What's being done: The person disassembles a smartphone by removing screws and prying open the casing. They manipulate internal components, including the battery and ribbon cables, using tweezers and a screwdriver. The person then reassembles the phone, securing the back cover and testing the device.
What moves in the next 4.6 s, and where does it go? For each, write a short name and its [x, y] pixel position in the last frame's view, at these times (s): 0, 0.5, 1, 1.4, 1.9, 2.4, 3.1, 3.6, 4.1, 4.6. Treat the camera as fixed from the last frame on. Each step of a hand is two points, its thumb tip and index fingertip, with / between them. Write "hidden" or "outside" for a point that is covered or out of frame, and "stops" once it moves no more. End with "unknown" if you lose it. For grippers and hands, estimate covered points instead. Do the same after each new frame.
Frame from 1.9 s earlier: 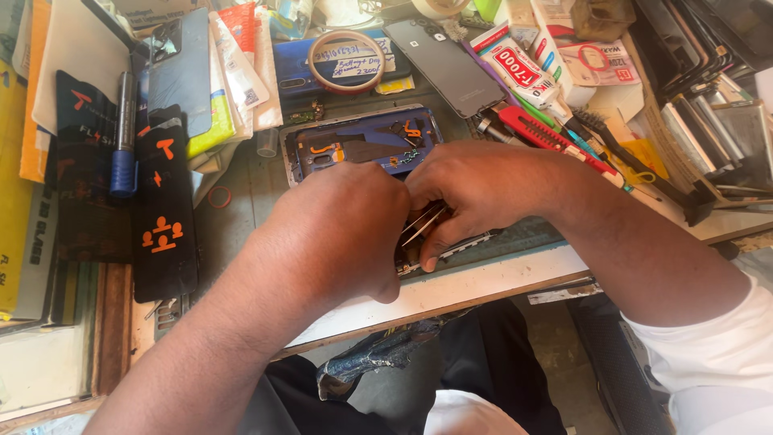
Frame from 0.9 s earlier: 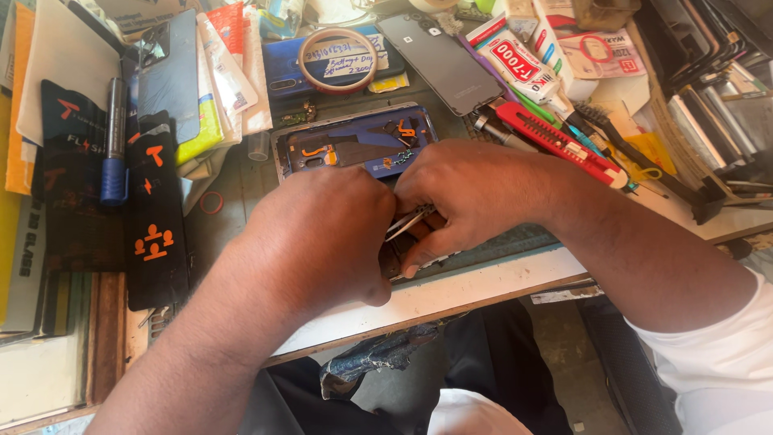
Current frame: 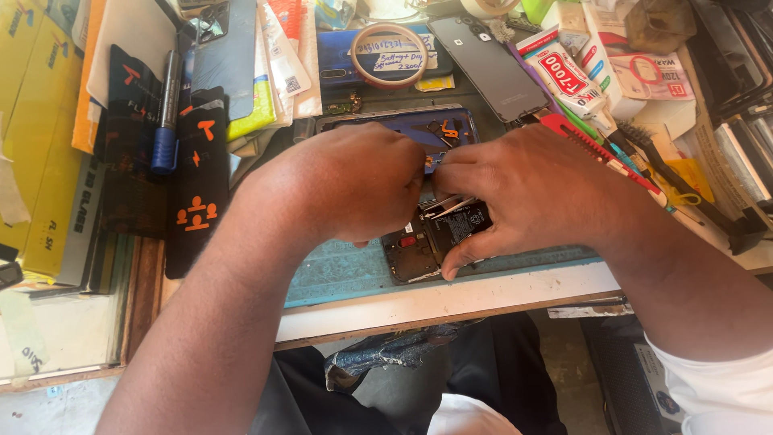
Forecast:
opened black smartphone with exposed battery: [452, 234] [458, 233] [458, 233] [458, 233] [458, 233] [458, 233] [464, 235] stops
metal tweezers: [457, 205] [568, 183] [555, 195] stops
silver precision screwdriver: [514, 137] [514, 137] [514, 137] [514, 137] [560, 166] [560, 131] [447, 175] [443, 179] [439, 195] [440, 182]
left hand: [382, 199]/[380, 208] [411, 181]/[410, 156] [412, 184]/[399, 167] [399, 167]/[383, 162] [378, 178]/[369, 170] [389, 175]/[373, 165] [457, 284]/[400, 210] [454, 283]/[410, 205] [449, 280]/[410, 203] [449, 277]/[402, 209]
right hand: [455, 276]/[451, 195] [533, 180]/[541, 161] [598, 112]/[605, 115] [601, 88]/[608, 75] [551, 156]/[559, 140] [562, 151]/[574, 135] [445, 196]/[440, 133] [443, 204]/[433, 145] [444, 237]/[432, 169] [449, 205]/[417, 157]

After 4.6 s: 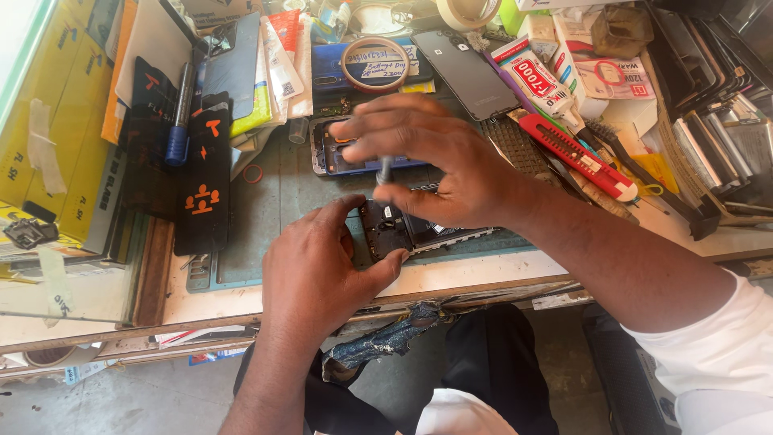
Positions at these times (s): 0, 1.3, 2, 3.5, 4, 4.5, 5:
silver precision screwdriver: [384, 175] [383, 170] [392, 157] [462, 66] [451, 74] [453, 73] [423, 193]
right hand: [389, 193]/[352, 152] [382, 193]/[347, 134] [381, 188]/[352, 120] [456, 49]/[467, 30] [430, 101]/[452, 43] [429, 93]/[437, 58] [418, 232]/[420, 206]

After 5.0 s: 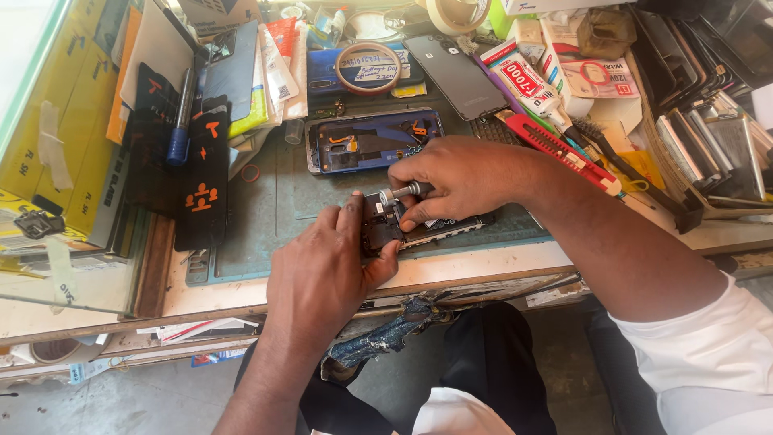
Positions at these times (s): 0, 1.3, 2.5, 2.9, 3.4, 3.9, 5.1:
silver precision screwdriver: [413, 190] [411, 184] [418, 171] [416, 137] [407, 168] [401, 180] [434, 95]
black plastic motherboard cover: [382, 225] [377, 218] [341, 186] [342, 183] [368, 204] [349, 204] [383, 104]
left hand: [396, 245]/[351, 194] [385, 253]/[359, 194] [355, 221]/[326, 168] [350, 226]/[314, 157] [359, 228]/[353, 175] [348, 212]/[328, 214] [348, 207]/[337, 204]
right hand: [408, 227]/[410, 202] [416, 246]/[380, 179] [403, 204]/[384, 174] [389, 163]/[378, 142] [393, 185]/[375, 167] [380, 209]/[403, 192] [409, 112]/[419, 111]

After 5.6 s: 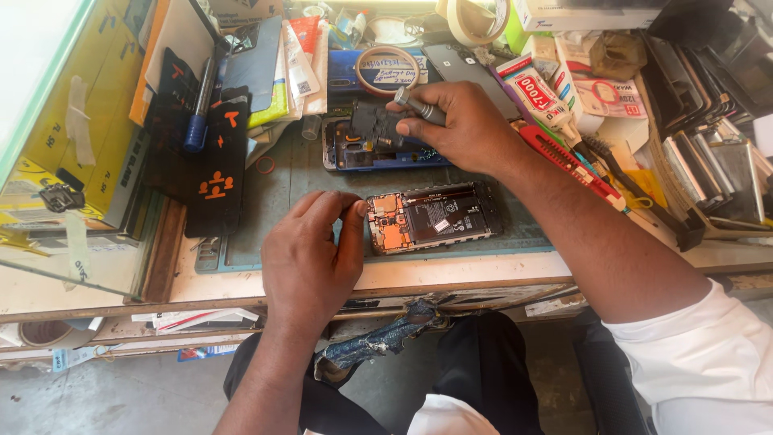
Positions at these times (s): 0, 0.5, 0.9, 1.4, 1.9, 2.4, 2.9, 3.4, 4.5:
silver precision screwdriver: [426, 110] [429, 113] [451, 141] [430, 208] [435, 234] [426, 252] [428, 235] [463, 118] [433, 175]
black plastic motherboard cover: [378, 123] [380, 139] stops
left hand: [358, 202]/[354, 205] [361, 205]/[358, 204] [375, 219]/[367, 204] [371, 218]/[371, 194] [371, 219]/[371, 195] [373, 217]/[370, 198] [370, 218]/[370, 198] [370, 218]/[370, 201] [405, 245]/[379, 193]
right hand: [401, 127]/[393, 106] [404, 125]/[398, 105] [421, 164]/[428, 157] [418, 236]/[405, 222] [423, 247]/[409, 235] [419, 250]/[422, 234] [422, 249]/[422, 227] [457, 128]/[455, 112] [421, 190]/[415, 180]

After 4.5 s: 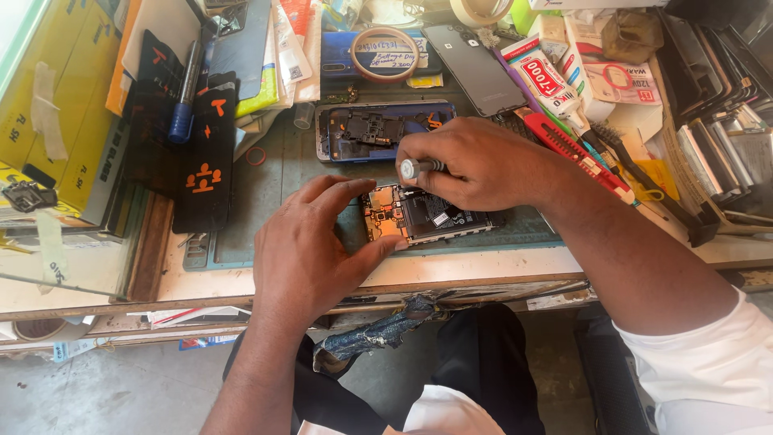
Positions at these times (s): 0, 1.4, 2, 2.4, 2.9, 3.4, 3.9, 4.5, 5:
silver precision screwdriver: [429, 167] [420, 175] [451, 150] [464, 154] [460, 144] [464, 141] [468, 145] [470, 135] [477, 137]
left hand: [398, 243]/[370, 187] [403, 246]/[374, 200] [402, 251]/[374, 199] [400, 252]/[376, 197] [400, 252]/[375, 195] [395, 247]/[376, 196] [389, 244]/[371, 189] [389, 247]/[368, 178] [379, 249]/[356, 172]
right hand: [415, 183]/[409, 173] [396, 202]/[406, 189] [427, 167]/[415, 163] [441, 180]/[436, 170] [428, 164]/[430, 159] [436, 163]/[440, 159] [443, 166]/[445, 155] [450, 160]/[448, 145] [471, 156]/[452, 145]

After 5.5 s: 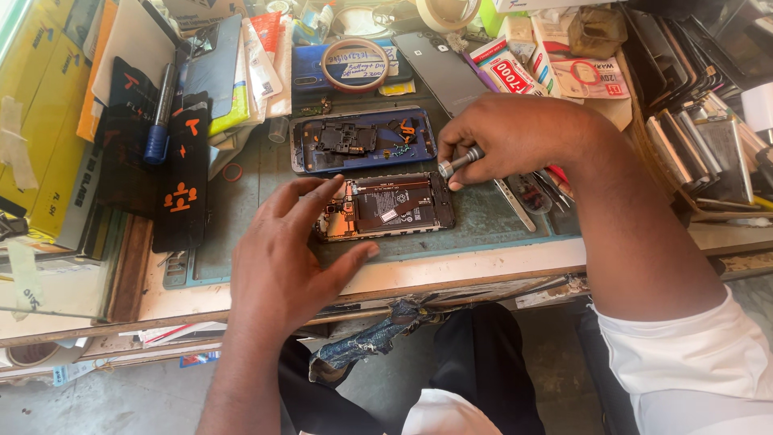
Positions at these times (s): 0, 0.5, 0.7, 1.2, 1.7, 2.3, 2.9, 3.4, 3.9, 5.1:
opened black smartphone with exposed battery: [383, 207] [367, 217] [366, 218] [369, 218] [373, 217] [372, 218] [357, 229] [350, 234] [348, 234] [341, 233]
metal tweezers: [513, 203] [513, 203] [513, 203] [513, 203] [513, 203] [513, 203] [513, 203] [513, 203] [513, 203] [451, 290]
silver precision screwdriver: [466, 158] [440, 191] [440, 197] [433, 206] [442, 206] [441, 215] [481, 80] [510, 228] [460, 203] [416, 211]
left hand: [367, 250]/[335, 181] [378, 265]/[352, 197] [378, 261]/[355, 202] [368, 242]/[355, 199] [371, 243]/[361, 198] [371, 243]/[361, 198] [361, 259]/[341, 200] [399, 266]/[397, 210] [391, 268]/[390, 211] [369, 247]/[382, 208]
right hand: [458, 187]/[449, 167] [443, 229]/[415, 201] [447, 230]/[414, 205] [447, 236]/[413, 215] [452, 233]/[420, 218] [455, 236]/[435, 222] [482, 109]/[481, 97] [483, 229]/[475, 213] [439, 211]/[482, 241] [448, 263]/[444, 246]

